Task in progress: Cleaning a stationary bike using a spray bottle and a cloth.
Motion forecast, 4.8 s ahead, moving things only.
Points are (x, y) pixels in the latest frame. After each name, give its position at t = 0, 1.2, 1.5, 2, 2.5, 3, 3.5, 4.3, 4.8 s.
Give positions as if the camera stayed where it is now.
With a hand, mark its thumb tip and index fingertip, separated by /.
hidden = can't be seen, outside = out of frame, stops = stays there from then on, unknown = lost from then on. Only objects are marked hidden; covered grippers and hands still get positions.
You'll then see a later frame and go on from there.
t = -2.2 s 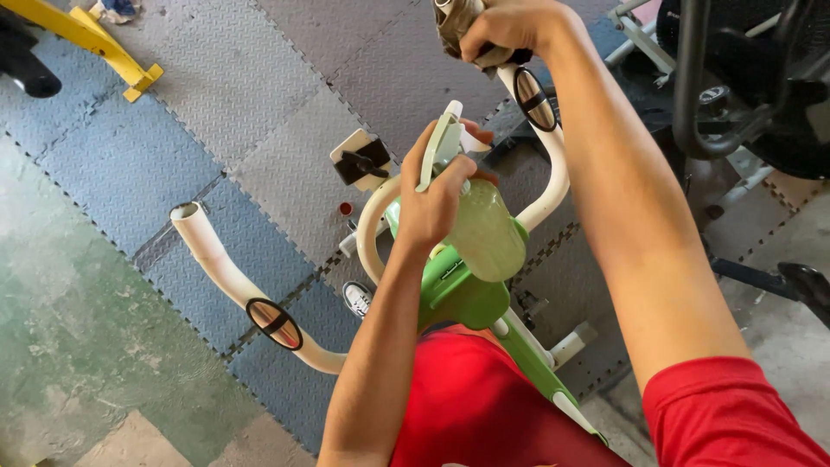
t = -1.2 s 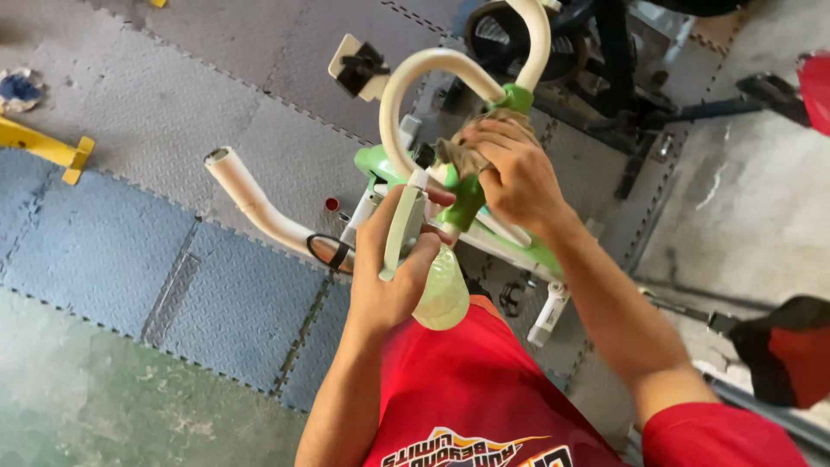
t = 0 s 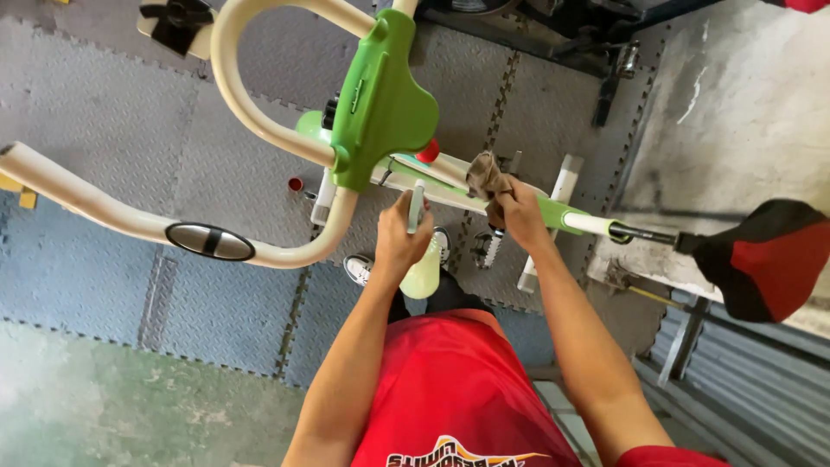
pale green spray bottle: (419, 253) (422, 283) (414, 288) (411, 288) (405, 288) (395, 297) (375, 314) (379, 246) (361, 223)
brownish-grey cloth: (486, 179) (405, 168) (419, 160) (402, 179) (371, 197) (414, 186) (418, 177) (427, 160) (431, 140)
left hand: (426, 212)/(422, 204) (414, 255)/(407, 235) (410, 258)/(402, 242) (405, 263)/(396, 246) (399, 266)/(390, 248) (389, 274)/(379, 257) (371, 293)/(359, 278) (387, 230)/(381, 209) (367, 218)/(362, 195)
right hand: (501, 189)/(491, 186) (408, 191)/(399, 176) (424, 173)/(420, 162) (399, 198)/(388, 173) (380, 224)/(368, 206) (406, 210)/(394, 194) (347, 194)/(342, 185) (441, 179)/(433, 158) (429, 150)/(441, 141)

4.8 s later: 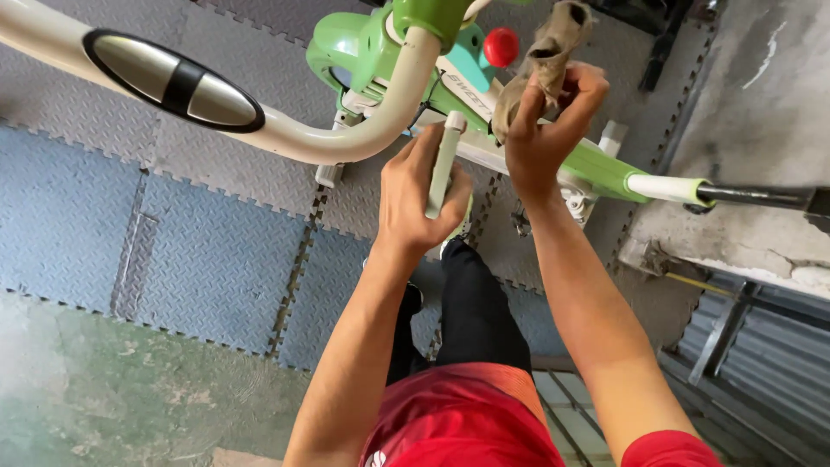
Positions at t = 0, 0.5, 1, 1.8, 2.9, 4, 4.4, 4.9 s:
pale green spray bottle: (445, 179) (437, 192) (428, 185) (420, 192) (445, 180) (463, 198) (484, 196) (508, 192)
brownish-grey cloth: (545, 65) (485, 23) (476, 23) (385, 40) (522, 107) (450, 71) (567, 130) (505, 88)
left hand: (454, 171)/(452, 134) (448, 185)/(453, 141) (438, 182)/(440, 133) (430, 191)/(426, 154) (456, 171)/(461, 148) (468, 190)/(471, 159) (490, 191)/(492, 159) (514, 185)/(513, 161)
right hand: (536, 80)/(561, 67) (436, 49)/(430, 23) (421, 46)/(414, 14) (381, 78)/(359, 53) (519, 139)/(508, 121) (462, 96)/(441, 78) (537, 156)/(521, 143) (506, 91)/(510, 63)

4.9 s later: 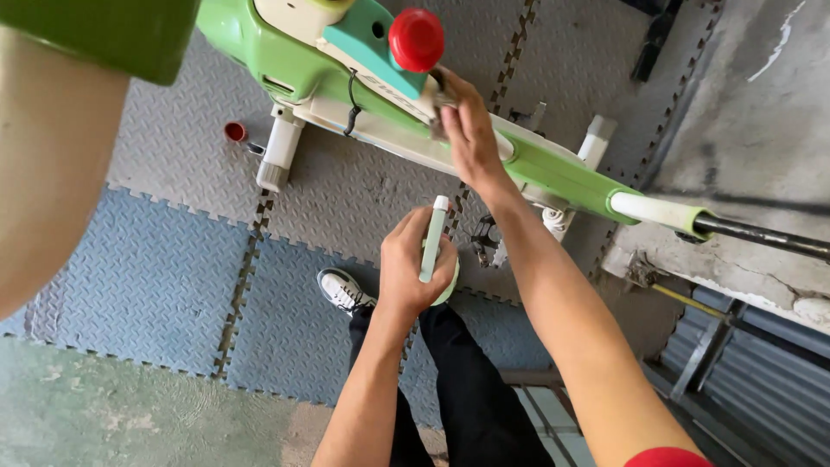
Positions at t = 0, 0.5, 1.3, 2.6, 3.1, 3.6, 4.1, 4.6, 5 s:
pale green spray bottle: (436, 252) (431, 259) (424, 266) (395, 267) (380, 283) (388, 289) (362, 287) (333, 239) (307, 252)
brownish-grey cloth: (442, 106) (446, 101) (443, 94) (471, 160) (437, 127) (368, 87) (466, 148) (375, 117) (287, 88)
left hand: (443, 243)/(442, 213) (436, 247)/(437, 216) (429, 255)/(428, 220) (402, 256)/(397, 232) (389, 282)/(376, 240) (395, 289)/(382, 249) (368, 278)/(351, 245) (337, 231)/(332, 206) (316, 255)/(295, 210)
right hand: (444, 110)/(446, 76) (445, 110)/(437, 90) (432, 129)/(412, 109) (468, 187)/(446, 176) (437, 152)/(413, 137) (373, 108)/(361, 102) (467, 185)/(456, 179) (386, 123)/(366, 116) (316, 90)/(281, 71)

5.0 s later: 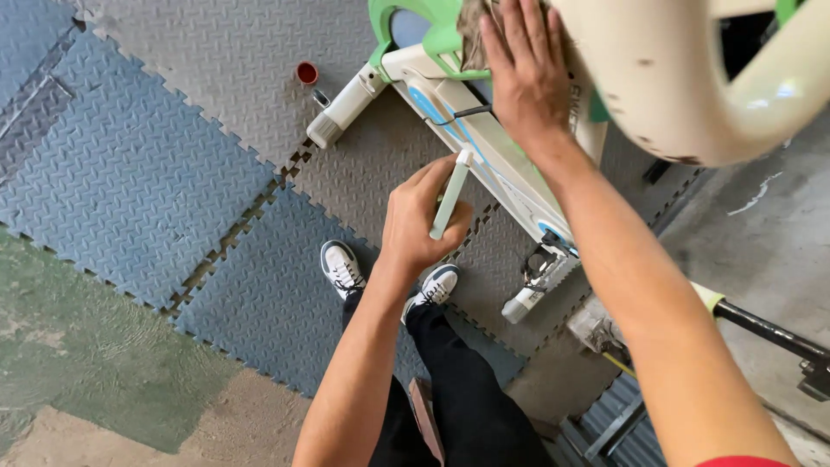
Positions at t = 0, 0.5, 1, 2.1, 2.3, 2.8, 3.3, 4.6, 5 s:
pale green spray bottle: (449, 201) (424, 185) (423, 174) (388, 121) (372, 121) (333, 102) (351, 114) (411, 169) (437, 134)
brownish-grey cloth: (480, 32) (475, 13) (538, 4) outside outside (593, 53) (487, 1) (561, 128) (569, 93)
left hand: (455, 208)/(462, 156) (433, 190)/(435, 140) (432, 190)/(431, 131) (396, 129)/(396, 79) (377, 131)/(387, 77) (337, 114)/(356, 62) (352, 126)/(377, 80) (412, 180)/(431, 141) (444, 137)/(466, 107)
right hand: (503, 51)/(488, 14) (454, 50)/(453, 30) (509, 30)/outside (458, 7)/outside outside (564, 107)/(566, 66) (473, 62)/(466, 23) (559, 165)/(530, 138) (566, 150)/(533, 127)

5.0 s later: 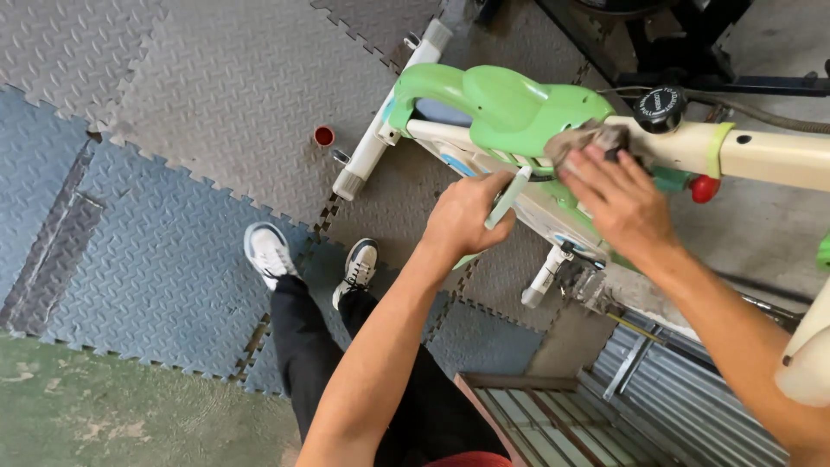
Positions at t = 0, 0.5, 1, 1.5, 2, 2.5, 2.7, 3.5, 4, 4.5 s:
pale green spray bottle: (499, 208) (443, 187) (404, 176) (410, 156) (396, 123) (357, 111) (351, 96) (345, 90) (338, 87) (344, 85)
brownish-grey cloth: (586, 143) (568, 83) (514, 95) (540, 84) (511, 78) (453, 80) (461, 91) (453, 88) (400, 85) (432, 83)
left hand: (508, 210)/(517, 180) (444, 198)/(455, 165) (407, 185)/(422, 153) (424, 157)/(436, 129) (412, 123)/(419, 100) (364, 115)/(380, 95) (356, 102)/(375, 81) (350, 97)/(368, 75) (342, 95)/(360, 71) (347, 91)/(363, 66)
right hand: (593, 186)/(563, 175) (547, 107)/(559, 85) (520, 137)/(506, 109) (524, 109)/(522, 95) (507, 108)/(496, 83) (438, 114)/(438, 88) (437, 108)/(441, 80) (435, 108)/(434, 75) (384, 111)/(391, 98) (409, 107)/(406, 77)

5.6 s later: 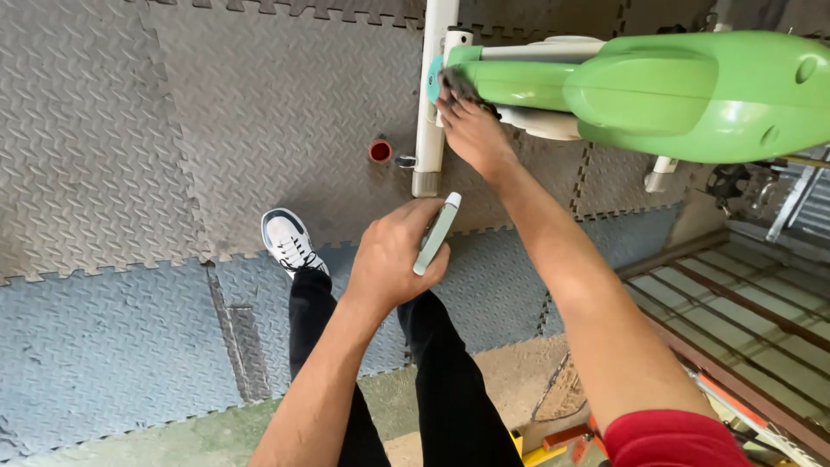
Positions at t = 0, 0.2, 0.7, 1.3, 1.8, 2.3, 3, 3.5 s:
pale green spray bottle: (434, 237) (441, 240) (480, 245) (471, 255) (477, 256) (517, 284) (574, 320) (616, 340)
brownish-grey cloth: (459, 87) (518, 117) (531, 118) (565, 119) (506, 109) (631, 201) (583, 220) (599, 248)
left hand: (440, 243)/(441, 203) (450, 247)/(447, 203) (484, 256)/(487, 214) (475, 264)/(475, 223) (478, 264)/(482, 226) (517, 294)/(521, 256) (578, 329)/(578, 294) (621, 344)/(623, 317)
right hand: (452, 127)/(447, 112) (520, 145)/(508, 120) (523, 152)/(516, 124) (586, 161)/(561, 138) (498, 139)/(497, 120) (642, 220)/(629, 194) (593, 231)/(593, 206) (613, 254)/(613, 234)

